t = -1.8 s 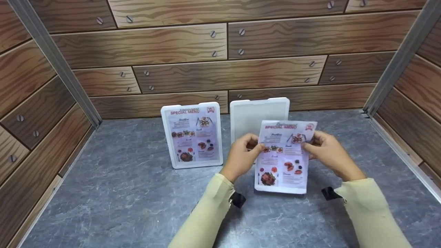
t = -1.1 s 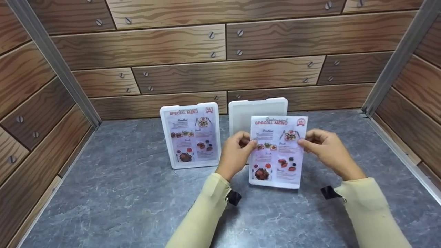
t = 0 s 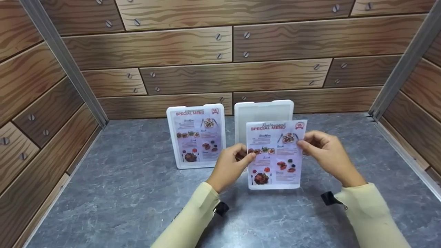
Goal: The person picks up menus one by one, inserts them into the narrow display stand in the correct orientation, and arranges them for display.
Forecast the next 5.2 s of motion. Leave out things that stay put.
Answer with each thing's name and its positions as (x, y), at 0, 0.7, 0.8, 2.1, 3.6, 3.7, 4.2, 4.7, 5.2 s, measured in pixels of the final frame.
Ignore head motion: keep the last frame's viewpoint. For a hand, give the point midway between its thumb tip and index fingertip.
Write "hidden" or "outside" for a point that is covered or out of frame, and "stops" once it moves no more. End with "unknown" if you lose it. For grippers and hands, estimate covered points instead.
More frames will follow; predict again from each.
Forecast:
printed special menu sheet: (276, 155) (257, 148) (253, 145) (246, 152) (253, 132) (254, 132) (255, 132) (258, 134) (265, 129)
left hand: (259, 159) (242, 151) (238, 149) (234, 145) (237, 151) (239, 151) (237, 155) (241, 169) (240, 169)
right hand: (302, 145) (289, 149) (287, 147) (270, 148) (275, 140) (276, 139) (276, 139) (280, 135) (286, 131)

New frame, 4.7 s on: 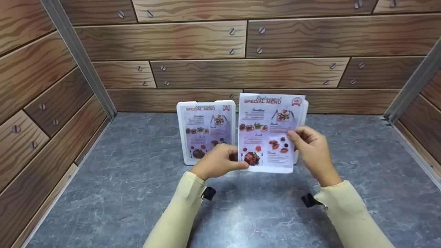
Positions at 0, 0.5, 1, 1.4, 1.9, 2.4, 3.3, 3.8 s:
printed special menu sheet: (269, 133) (277, 128) (277, 128) (276, 129) (276, 129) (261, 140) stops
left hand: (250, 168) (249, 168) (248, 169) (248, 168) (245, 160) (243, 146) (243, 140) (242, 138)
right hand: (292, 136) (299, 132) (298, 131) (297, 132) (298, 132) (285, 142) (282, 142) (286, 140)

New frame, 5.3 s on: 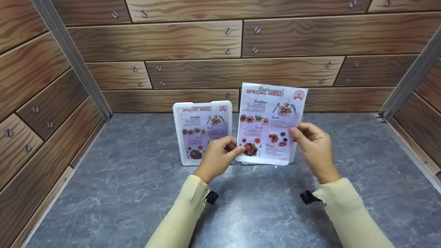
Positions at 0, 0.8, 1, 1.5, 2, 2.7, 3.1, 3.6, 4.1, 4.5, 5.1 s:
printed special menu sheet: (269, 124) (274, 121) (276, 110) (283, 68) (288, 66) (291, 62) (291, 63) (288, 58) (289, 62) stops
left hand: (249, 151) (253, 151) (254, 142) (254, 107) (257, 98) (260, 97) stops
right hand: (295, 131) (301, 125) (303, 116) (310, 77) (314, 65) (317, 64) (315, 66) (313, 66) (312, 66) (310, 65) (312, 71)

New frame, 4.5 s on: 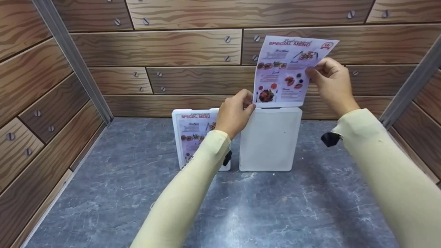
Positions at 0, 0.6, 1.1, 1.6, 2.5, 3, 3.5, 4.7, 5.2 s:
printed special menu sheet: (288, 71) (289, 72) (284, 75) (281, 80) (273, 100) (274, 101) (274, 110) (269, 127) (269, 137)
left hand: (260, 106) (259, 106) (253, 107) (255, 104) (253, 105) (255, 100) (256, 102) (255, 98) (254, 110)
right hand: (308, 74) (310, 81) (304, 83) (303, 88) (298, 99) (300, 99) (299, 104) (298, 101) (294, 111)

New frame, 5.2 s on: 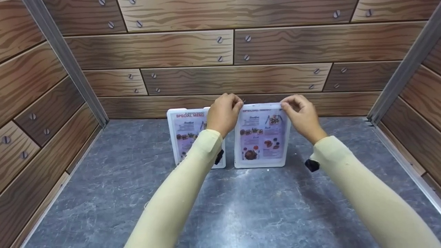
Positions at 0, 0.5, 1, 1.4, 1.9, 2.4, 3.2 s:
left hand: (247, 108) (248, 108) (254, 110) (255, 114) (245, 144) (247, 151) (253, 153)
right hand: (286, 107) (288, 109) (290, 109) (290, 112) (291, 132) (290, 142) (297, 140)

